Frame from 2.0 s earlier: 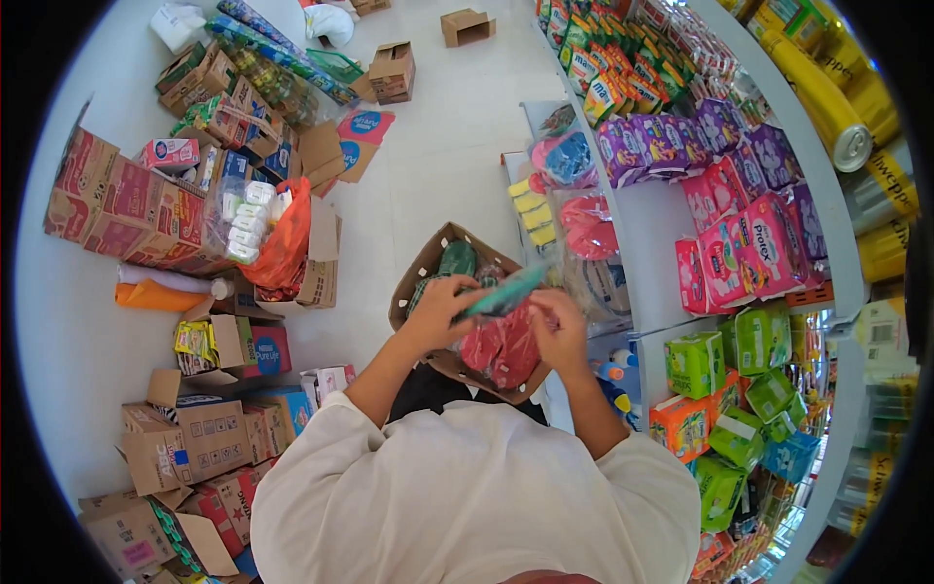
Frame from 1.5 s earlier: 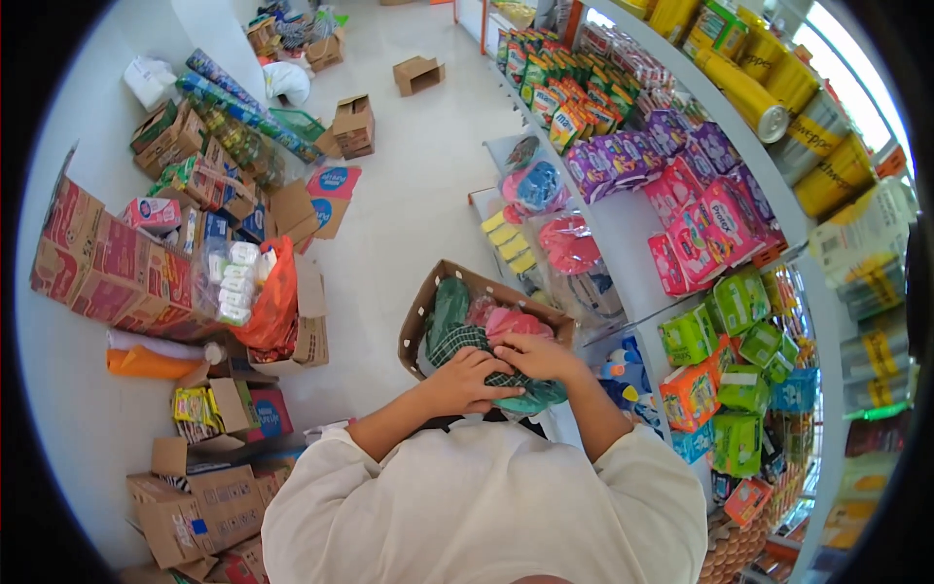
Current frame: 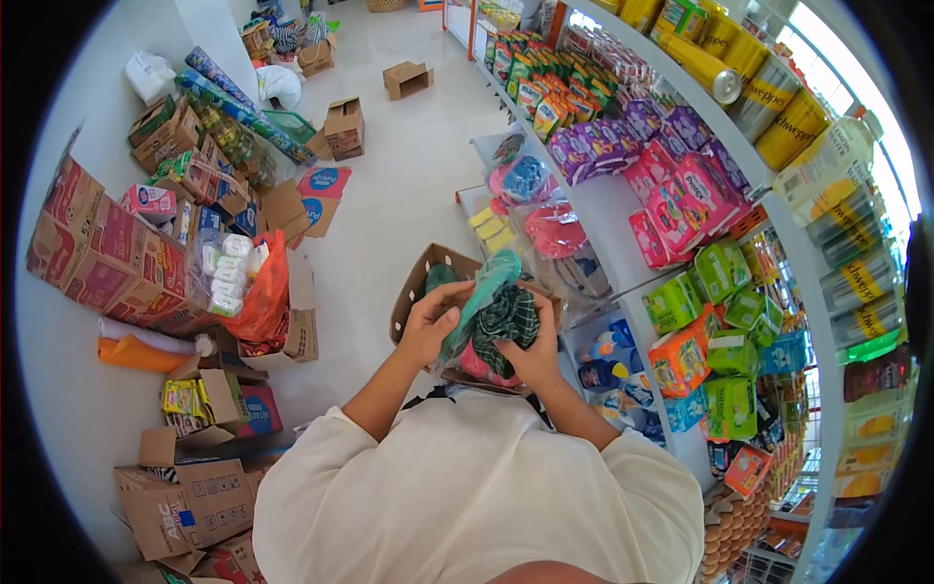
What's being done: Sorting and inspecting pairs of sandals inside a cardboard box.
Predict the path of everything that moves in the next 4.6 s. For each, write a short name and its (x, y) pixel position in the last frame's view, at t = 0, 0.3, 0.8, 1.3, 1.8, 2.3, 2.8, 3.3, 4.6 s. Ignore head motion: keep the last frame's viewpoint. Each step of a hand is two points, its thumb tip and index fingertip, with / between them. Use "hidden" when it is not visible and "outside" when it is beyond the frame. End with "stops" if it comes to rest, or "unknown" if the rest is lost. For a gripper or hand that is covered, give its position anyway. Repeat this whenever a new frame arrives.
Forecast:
teal flip-flops in clear plastic bag: (480, 304) (478, 302) (486, 305) (472, 301) (458, 295) (473, 304) (457, 319) (450, 311) (453, 325)
dark green checkered cloth: (506, 324) (517, 316) (546, 303) (507, 341) (477, 332) (469, 311) (502, 288) (467, 320) (447, 302)
left hand: (458, 315)/(470, 282) (466, 318)/(466, 268) (476, 334)/(499, 301) (452, 290)/(482, 291) (429, 284)/(468, 279) (450, 299)/(485, 293) (427, 304)/(461, 305) (444, 322)/(456, 293) (467, 330)/(465, 289)
right hand: (499, 336)/(520, 294) (490, 336)/(510, 294) (495, 332)/(532, 293) (487, 388)/(486, 350) (477, 373)/(470, 338) (483, 343)/(481, 311) (524, 312)/(539, 277) (480, 342)/(492, 307) (472, 331)/(481, 298)

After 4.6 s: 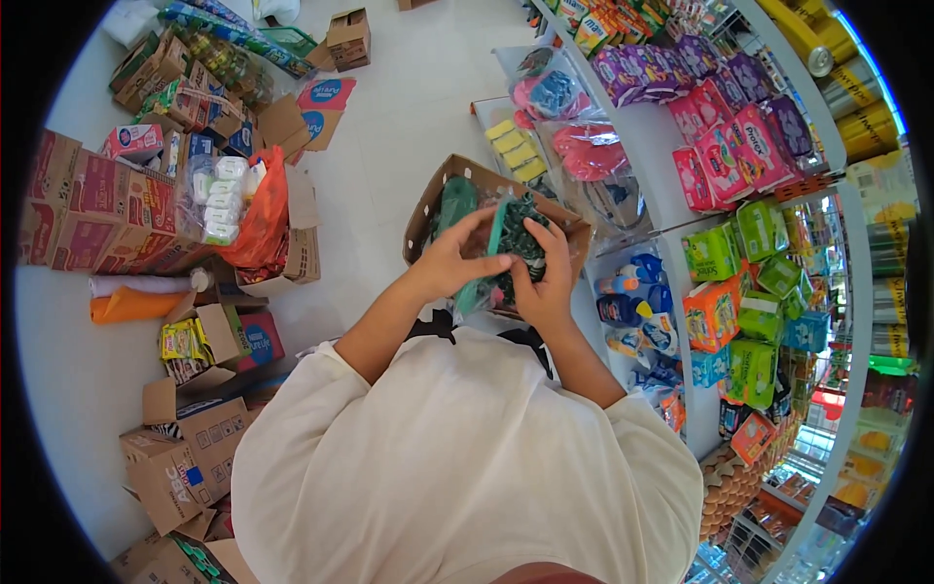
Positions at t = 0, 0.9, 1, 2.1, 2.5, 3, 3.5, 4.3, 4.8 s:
teal flip-flops in clear plastic bag: (489, 251) (492, 245) (493, 243) (513, 222) (496, 228) (492, 274) (522, 207) (464, 213) (505, 237)
dark green checkered cloth: (524, 238) (548, 234) (552, 239) (555, 250) (540, 257) (515, 257) (559, 244) (559, 253) (530, 237)
left hand: (506, 259)/(501, 209) (466, 247)/(472, 212) (461, 244)/(468, 211) (478, 209)/(481, 186) (466, 212)/(474, 183) (480, 288)/(500, 268) (482, 231)/(471, 201) (429, 202)/(446, 195) (490, 248)/(504, 217)
right hand: (510, 259)/(525, 222) (541, 229)/(555, 207) (545, 228)/(557, 208) (545, 260)/(562, 237) (542, 252)/(549, 227) (510, 288)/(508, 238) (544, 256)/(562, 228) (564, 246)/(577, 224) (517, 244)/(542, 210)

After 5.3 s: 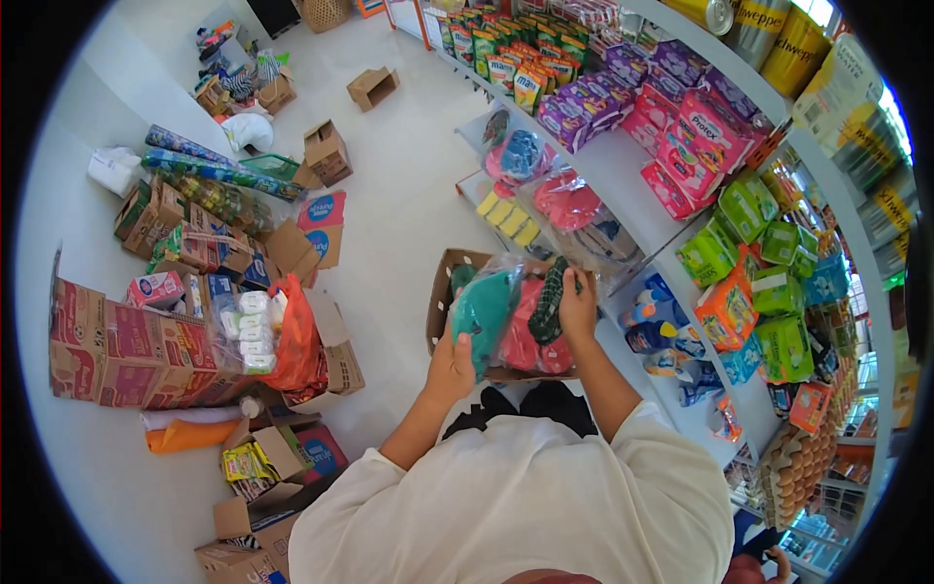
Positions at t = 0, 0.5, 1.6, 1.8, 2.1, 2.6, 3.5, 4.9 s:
teal flip-flops in clear plastic bag: (480, 314) (477, 292) (499, 292) (481, 289) (484, 295) (501, 304) (517, 298) (516, 303)
dark green checkered cloth: (550, 302) (515, 327) (579, 313) (552, 305) (538, 301) (580, 293) (545, 303) (574, 296)
left hand: (462, 333)/(461, 298) (422, 291)/(455, 279) (491, 306)/(489, 289) (473, 285)/(459, 278) (471, 291)/(471, 289) (494, 340)/(493, 293) (519, 318)/(507, 293) (507, 311)/(504, 291)
right hand: (569, 269)/(566, 266) (510, 373)/(495, 348) (576, 308)/(574, 285) (555, 330)/(552, 295) (534, 341)/(531, 302) (574, 294)/(590, 264) (535, 324)/(540, 279) (585, 263)/(583, 256)

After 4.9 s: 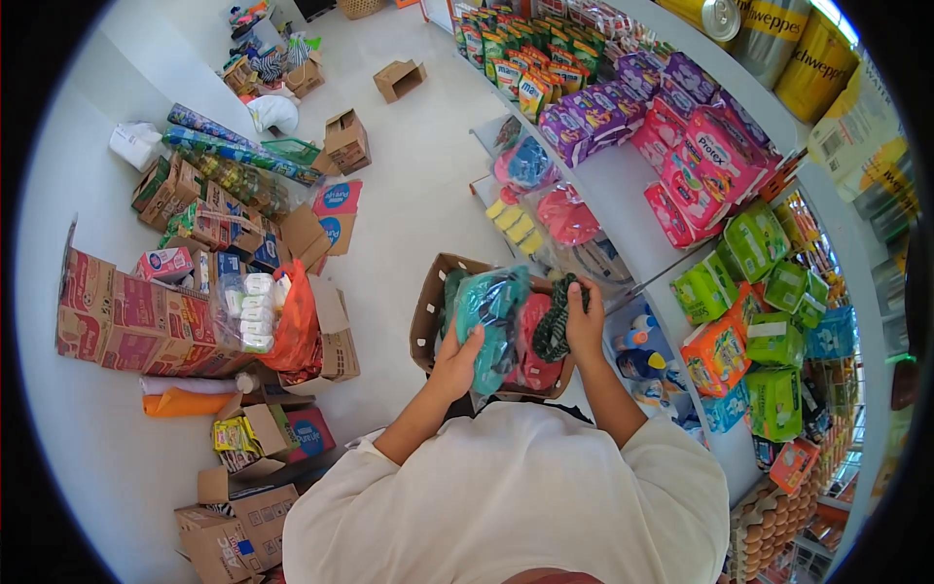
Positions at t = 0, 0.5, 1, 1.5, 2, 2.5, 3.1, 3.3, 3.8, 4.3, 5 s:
teal flip-flops in clear plastic bag: (489, 321) (466, 309) (441, 308) (467, 308) (498, 342) (518, 370) (494, 325) (494, 325) (531, 312) (531, 328) (533, 341)
dark green checkered cloth: (556, 318) (510, 328) (495, 331) (548, 313) (535, 315) (520, 340) (467, 282) (464, 289) (422, 318) (490, 354) (475, 351)
left hand: (477, 329)/(480, 307) (428, 309)/(454, 299) (424, 302)/(431, 291) (459, 315)/(456, 291) (486, 369)/(506, 331) (512, 385)/(527, 361) (475, 319)/(474, 304) (479, 318)/(482, 303) (442, 329)/(425, 329) (487, 359)/(485, 338) (480, 343)/(470, 318)
right hand: (570, 286)/(571, 278) (502, 347)/(510, 317) (490, 365)/(498, 308) (546, 321)/(558, 287) (541, 321)/(531, 294) (527, 351)/(512, 317) (491, 361)/(500, 313) (487, 362)/(495, 308) (550, 339)/(537, 311) (501, 357)/(498, 319) (523, 262)/(527, 246)

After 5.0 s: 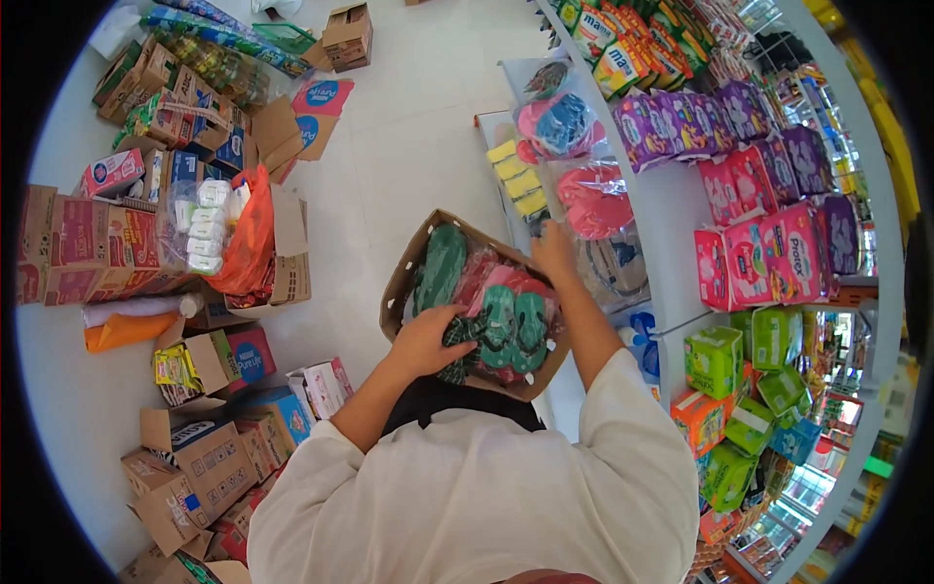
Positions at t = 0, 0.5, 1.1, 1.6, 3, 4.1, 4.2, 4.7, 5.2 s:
dark green checkered cloth: (460, 345) (461, 341) (501, 308) (492, 357) (538, 233) (547, 290) (559, 300) (530, 318) (512, 325)
pink flip-flops in clear plastic bag: (595, 199) (593, 199) (559, 224) (505, 287) (524, 360) (537, 365) (520, 359) (501, 353) (508, 358)
left hand: (471, 345)/(464, 310) (468, 340)/(464, 309) (521, 249)/(507, 257) (483, 314)/(482, 277) (470, 362)/(488, 342) (499, 365)/(507, 315) (474, 352)/(489, 307) (446, 342)/(471, 306) (453, 349)/(483, 317)
right hand: (530, 241)/(539, 223) (562, 225)/(565, 216) (547, 263)/(549, 242) (495, 366)/(494, 343) (560, 253)/(567, 224) (554, 339)/(579, 309) (571, 349)/(607, 326) (527, 373)/(549, 349) (523, 384)/(551, 336)

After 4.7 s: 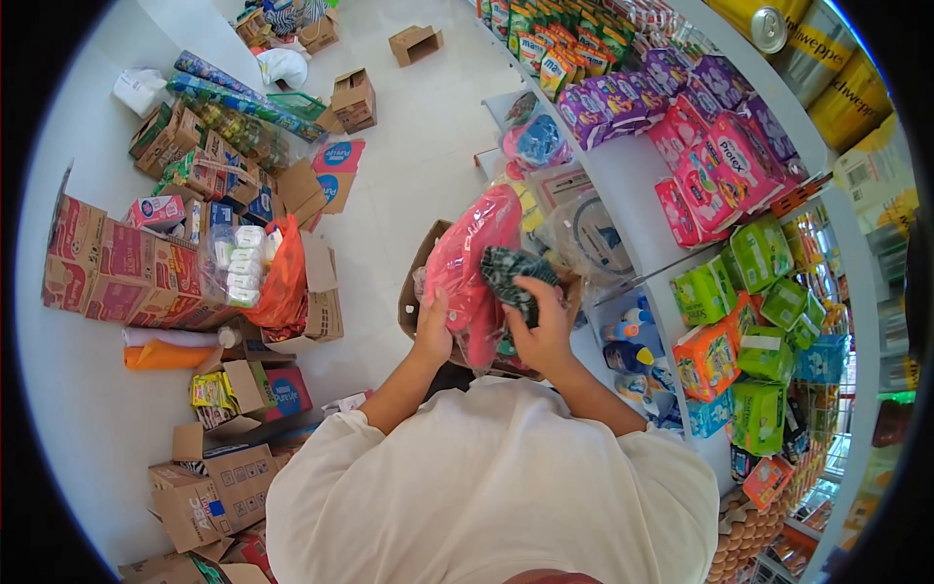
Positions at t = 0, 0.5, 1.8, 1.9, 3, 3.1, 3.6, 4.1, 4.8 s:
dark green checkered cloth: (515, 279) (500, 287) (571, 242) (566, 240) (512, 257) (532, 232) (532, 271) (513, 295) (517, 287)
pink flip-flops in clear plastic bag: (470, 269) (476, 275) (484, 301) (481, 300) (494, 298) (496, 288) (471, 287) (449, 274) (503, 333)
left hand: (437, 285)/(458, 263) (444, 293)/(469, 272) (454, 294)/(473, 275) (456, 290)/(472, 272) (483, 330)/(492, 282) (482, 342)/(494, 287) (469, 300)/(460, 262) (420, 268)/(426, 257) (504, 336)/(487, 260)
right hand: (510, 309)/(519, 278) (505, 316)/(520, 269) (563, 249)/(583, 223) (561, 249)/(581, 222) (530, 287)/(518, 257) (543, 261)/(537, 229) (525, 300)/(537, 267) (484, 346)/(525, 284) (531, 330)/(527, 280)

